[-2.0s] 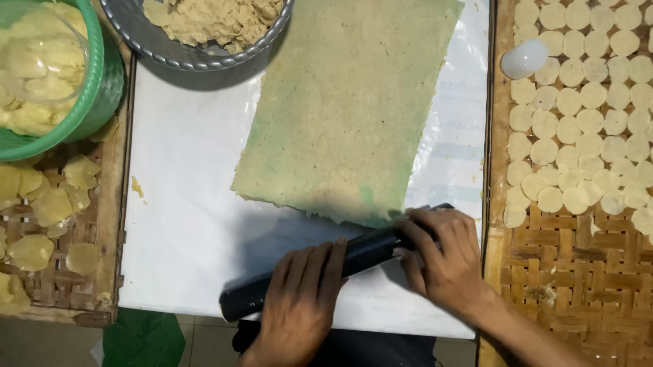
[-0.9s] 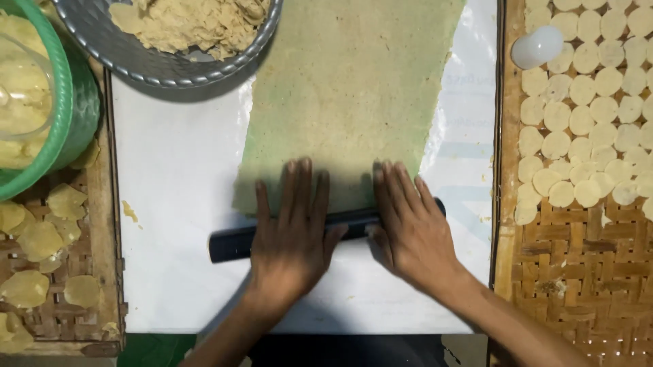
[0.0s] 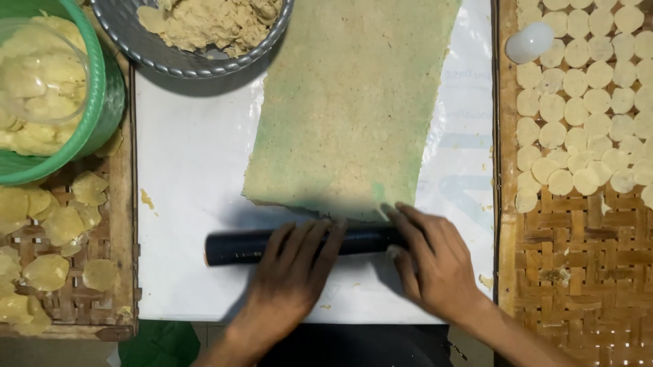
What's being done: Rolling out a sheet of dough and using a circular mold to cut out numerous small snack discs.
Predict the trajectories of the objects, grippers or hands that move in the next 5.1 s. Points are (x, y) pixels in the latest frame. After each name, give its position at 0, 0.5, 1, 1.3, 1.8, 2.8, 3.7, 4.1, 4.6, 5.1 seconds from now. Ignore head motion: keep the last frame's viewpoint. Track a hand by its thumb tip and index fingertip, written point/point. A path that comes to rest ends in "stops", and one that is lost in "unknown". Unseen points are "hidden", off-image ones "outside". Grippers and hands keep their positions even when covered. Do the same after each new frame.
black rolling pin: (318, 243) (300, 171) (306, 205) (306, 224) (287, 253) (244, 183) stops
dough sheet on green plastic mat: (349, 84) (349, 84) (349, 84) (349, 84) (349, 84) (357, 72) stops
left hand: (325, 263)/(337, 219) (320, 161)/(295, 121) (316, 218)/(298, 171) (311, 261)/(304, 224) (284, 262)/(287, 237) (244, 200)/(218, 177) (232, 196)/(213, 178) (231, 197)/(211, 178) (227, 197)/(207, 181) (226, 201)/(206, 185)
right hand: (392, 244)/(392, 209) (363, 150)/(374, 103) (366, 221)/(381, 174) (364, 273)/(380, 227) (428, 241)/(428, 223) (374, 203)/(371, 210) (354, 194)/(348, 200) (329, 198)/(321, 200) (289, 201)/(286, 197) (281, 222)/(274, 215)

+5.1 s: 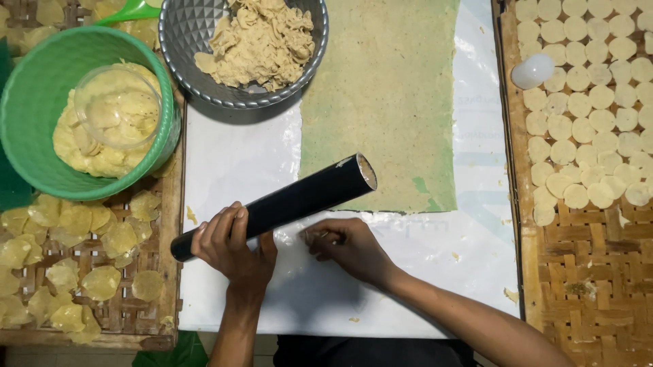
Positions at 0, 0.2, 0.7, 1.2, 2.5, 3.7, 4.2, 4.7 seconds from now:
black rolling pin: (276, 208) (274, 210) (276, 210) (282, 211) (344, 188) (364, 250) (343, 136) (334, 132)
left hand: (262, 221)/(247, 207) (259, 218)/(243, 208) (266, 217)/(244, 212) (275, 220)/(255, 208) (350, 203)/(347, 169) (364, 265)/(375, 233) (349, 150)/(346, 132) (359, 141)/(356, 113)
right hand: (310, 241)/(304, 234) (324, 253)/(317, 237) (432, 197)/(438, 193) (432, 204)/(427, 183) (388, 143)/(396, 105) (441, 250)/(439, 225) (346, 65)/(343, 41) (300, 0)/(307, 2)

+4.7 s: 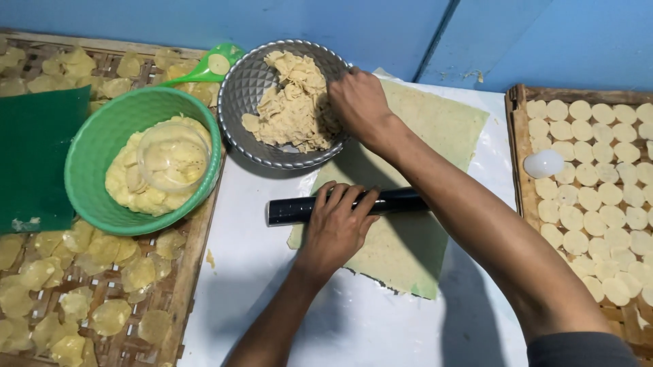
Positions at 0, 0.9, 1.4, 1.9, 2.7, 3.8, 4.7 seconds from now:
black rolling pin: (357, 204) (364, 202) (362, 202) (363, 206) (365, 204) (366, 235) (361, 273)
left hand: (379, 214)/(378, 191) (377, 215)/(379, 190) (369, 216)/(370, 203) (381, 216)/(382, 191) (380, 218)/(383, 190) (391, 249)/(389, 218) (397, 276)/(379, 229)
right hand: (340, 99)/(345, 100) (367, 145)/(344, 120) (378, 184)/(375, 171) (424, 283)/(421, 276) (414, 298)/(410, 270) (413, 289)/(431, 282) (407, 263)/(425, 208)

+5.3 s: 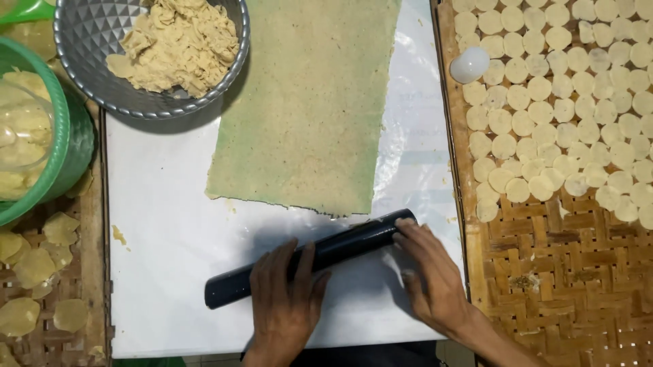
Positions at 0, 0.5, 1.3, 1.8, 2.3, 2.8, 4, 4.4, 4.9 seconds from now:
black rolling pin: (312, 257) (314, 269) (256, 261) (154, 236) (168, 209) stops
dough sheet on green plastic mat: (304, 92) (304, 92) (304, 92) (298, 95) (342, 124) (361, 176) (383, 195) stops
small white round cutter cup: (469, 65) (469, 65) (469, 65) (469, 65) (469, 65) (469, 65) (297, 104) (292, 104) (296, 98)
left hand: (328, 271)/(309, 243) (316, 287)/(320, 261) (263, 280)/(236, 263) (174, 227)/(139, 222) (230, 158)/(222, 139) (260, 94)/(269, 84) (276, 115)/(297, 98) (274, 114)/(293, 99) (274, 109)/(292, 99)
right hand: (403, 267)/(397, 239) (375, 245)/(369, 239) (203, 83)/(200, 71) (320, 215)/(316, 201) (402, 211)/(399, 196) (445, 219)/(471, 186) (296, 117)/(316, 96) (292, 116)/(311, 100) (295, 110)/(309, 93)

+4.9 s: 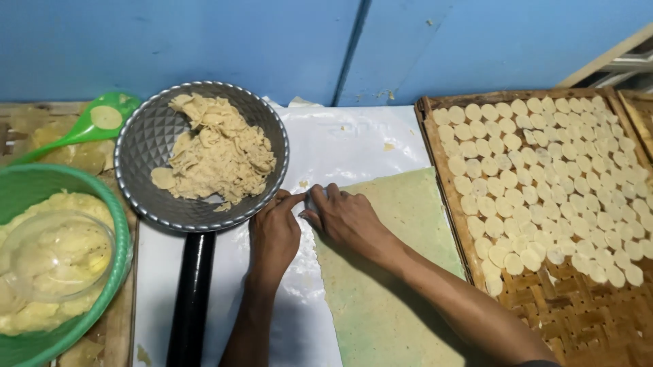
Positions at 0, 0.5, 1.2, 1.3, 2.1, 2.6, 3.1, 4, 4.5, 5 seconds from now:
small white round cutter cup: (313, 201) (364, 213) (339, 201) (336, 200) (333, 198) (354, 198) (366, 201) (354, 190) (354, 189) (368, 190)
right hand: (312, 211)/(320, 193) (358, 221)/(365, 200) (337, 212)/(339, 189) (335, 211)/(338, 190) (329, 207)/(338, 191) (344, 211)/(351, 185) (362, 209)/(368, 187) (348, 198)/(360, 188) (348, 199)/(359, 187) (362, 198)/(369, 180)

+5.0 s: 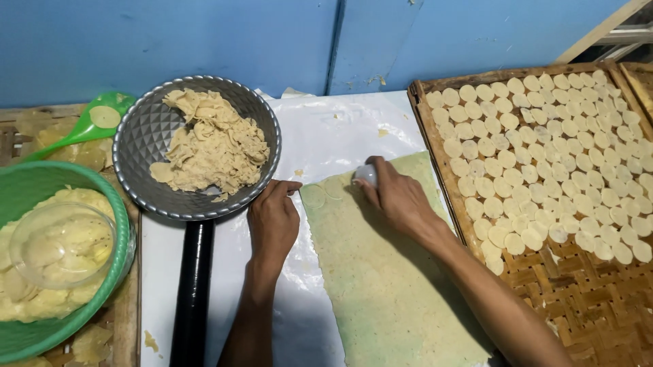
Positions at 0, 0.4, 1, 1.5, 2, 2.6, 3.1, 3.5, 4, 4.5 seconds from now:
dough sheet on green plastic mat: (392, 267) (392, 267) (392, 267) (392, 267) (392, 267) (392, 267) (393, 264) (375, 255) stops
small white round cutter cup: (365, 175) (382, 175) (371, 170) (373, 170) (417, 168) (420, 172) (418, 176) (394, 168) (373, 159) (368, 154)
left hand: (282, 200)/(300, 189) (283, 199)/(301, 189) (282, 199)/(301, 189) (284, 199)/(301, 190) (299, 191)/(303, 189) (280, 191)/(285, 197) (297, 194)/(300, 196) (271, 188)/(277, 193) stops
right hand: (360, 183)/(367, 166) (376, 187)/(383, 163) (365, 177)/(375, 167) (368, 178)/(376, 165) (416, 167)/(420, 158) (417, 168)/(421, 161) (415, 172)/(420, 164) (391, 175)/(397, 153) (372, 166)/(377, 150) (364, 162)/(375, 153)

